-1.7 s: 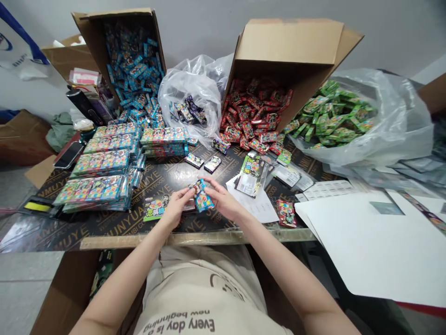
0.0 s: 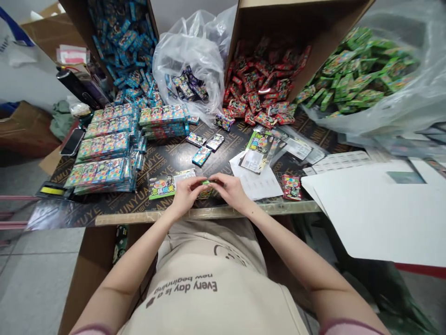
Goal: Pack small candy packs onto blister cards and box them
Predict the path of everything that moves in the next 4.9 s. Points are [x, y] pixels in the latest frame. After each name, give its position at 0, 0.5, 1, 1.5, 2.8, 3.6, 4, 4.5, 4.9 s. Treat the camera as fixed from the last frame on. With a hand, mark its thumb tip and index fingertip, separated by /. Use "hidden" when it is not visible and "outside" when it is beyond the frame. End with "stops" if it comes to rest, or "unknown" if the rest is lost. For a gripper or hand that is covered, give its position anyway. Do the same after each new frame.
printed card in clear sleeve: [172, 183] [172, 183] [172, 183] [171, 184] [204, 179] [205, 182] [210, 183] [199, 180] [195, 176]
green candy pack: [206, 185] [202, 200] [207, 180] [194, 195] hidden hidden hidden hidden hidden
left hand: [210, 185]/[210, 179] [206, 192]/[208, 193] [203, 195]/[195, 174] [202, 184]/[193, 171] [191, 163]/[202, 165] [204, 160]/[199, 159] [204, 164]/[200, 167] [187, 159]/[191, 157] [239, 170]/[230, 155]
right hand: [209, 183]/[205, 183] [206, 191]/[204, 193] [216, 181]/[215, 177] [199, 214]/[199, 182] [213, 149]/[219, 145] [214, 158]/[213, 157] [212, 159]/[212, 162] [246, 176]/[247, 153] [250, 176]/[246, 156]

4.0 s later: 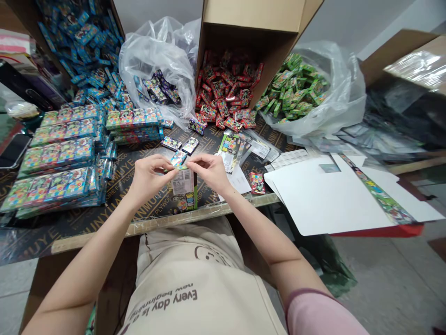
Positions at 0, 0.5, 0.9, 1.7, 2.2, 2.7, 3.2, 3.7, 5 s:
printed card in clear sleeve: [184, 189] [175, 185] [170, 181] [170, 181] [170, 181] [170, 181] [170, 181] [170, 181] [172, 185]
white sticker sheet: [236, 181] [236, 181] [228, 179] [217, 175] [213, 182] [211, 186] [208, 178] [205, 179] [212, 162]
printed card in clear sleeve: [229, 152] [227, 153] [228, 151] [244, 148] stops
left hand: [178, 169]/[175, 173] [162, 164]/[166, 161] [213, 171]/[204, 157] [197, 173]/[198, 168] [203, 172]/[206, 166] [205, 175]/[207, 169] [193, 169]/[198, 167] [191, 168]/[199, 167] [185, 155]/[182, 150]
right hand: [185, 164]/[186, 167] [219, 176]/[219, 155] [223, 176]/[218, 158] [224, 162]/[226, 147] [210, 171]/[211, 160] [208, 173]/[210, 175] [217, 171]/[221, 154] [208, 181]/[207, 161] [233, 168]/[250, 148]

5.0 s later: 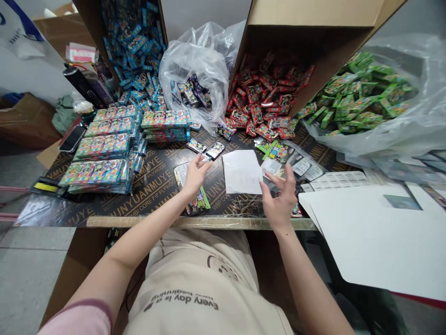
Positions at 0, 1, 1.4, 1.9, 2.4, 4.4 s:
printed card in clear sleeve: [192, 188] [200, 198] [199, 198] [190, 166] [202, 178] [160, 165]
left hand: [209, 160]/[207, 154] [198, 182]/[199, 179] [205, 179]/[198, 179] [167, 155]/[156, 149] [195, 183]/[189, 163] [178, 175]/[178, 163]
right hand: [261, 182]/[286, 163] [197, 174]/[197, 145] [196, 173]/[199, 144] [225, 160]/[246, 144] [210, 183]/[224, 142] [268, 162]/[279, 154]

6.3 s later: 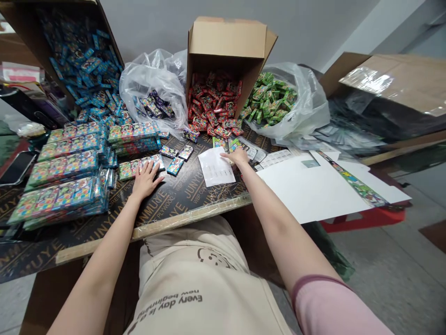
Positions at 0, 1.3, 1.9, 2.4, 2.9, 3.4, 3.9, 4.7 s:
white sticker sheet: [216, 167] [200, 180] [201, 173] [173, 181] [176, 184] [173, 178] [155, 171] [186, 174]
printed card in clear sleeve: [220, 146] [220, 146] [220, 146] [220, 146] [220, 146] [193, 158] [234, 148] [224, 159]
printed card in clear sleeve: [236, 148] [230, 154] [230, 154] [205, 158] [202, 156] [198, 153] stops
right hand: [220, 156]/[237, 145] [211, 171]/[212, 172] [213, 166]/[209, 169] [199, 169]/[206, 158] unknown

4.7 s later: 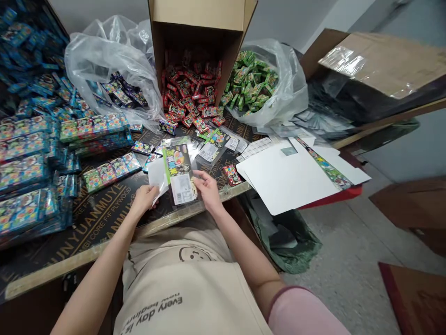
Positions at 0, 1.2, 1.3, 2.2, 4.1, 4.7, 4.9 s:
white sticker sheet: [159, 176] [254, 140] stops
printed card in clear sleeve: [180, 172] [152, 203] [154, 213] [146, 227] [152, 187] [163, 182] [160, 188]
left hand: [161, 185]/[156, 195] [152, 206]/[148, 189] [153, 215]/[154, 196] [146, 202]/[173, 206] [146, 195]/[146, 192] [160, 178]/[160, 175] [156, 184]/[157, 173]
right hand: [192, 177]/[192, 172] [165, 190]/[166, 173] [160, 189]/[163, 177] [161, 190]/[167, 193] [160, 205]/[167, 203] [176, 156]/[163, 162] [167, 159]/[163, 166]

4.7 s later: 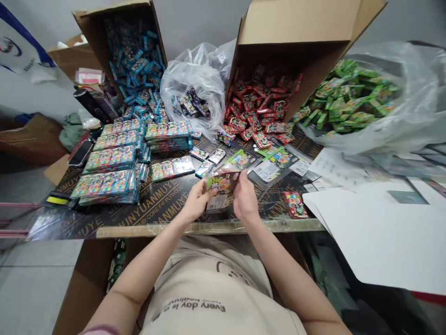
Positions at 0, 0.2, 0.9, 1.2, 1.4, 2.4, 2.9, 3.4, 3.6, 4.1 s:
printed card in clear sleeve: [221, 191] [218, 196] [218, 201] [217, 203] [218, 202] [194, 189] [190, 189] [183, 204] stops
blue candy pack: [204, 169] [204, 169] [204, 169] [204, 169] [204, 169] [204, 169] [204, 169] [210, 170] [212, 178] [211, 198]
left hand: [220, 187]/[218, 183] [216, 191]/[215, 181] [220, 196]/[219, 191] [218, 191]/[215, 191] [218, 190]/[217, 193] [166, 187]/[163, 184] [208, 205]/[207, 183] [202, 215]/[205, 188] [204, 209]/[207, 191] [204, 210]/[207, 179]
right hand: [242, 171]/[224, 173] [233, 171]/[225, 177] [230, 191]/[223, 187] [228, 188]/[225, 188] [228, 189]/[225, 188] [218, 188]/[217, 185] [201, 173]/[202, 157] [210, 179]/[210, 161] [216, 190]/[214, 167] [218, 208]/[204, 186]

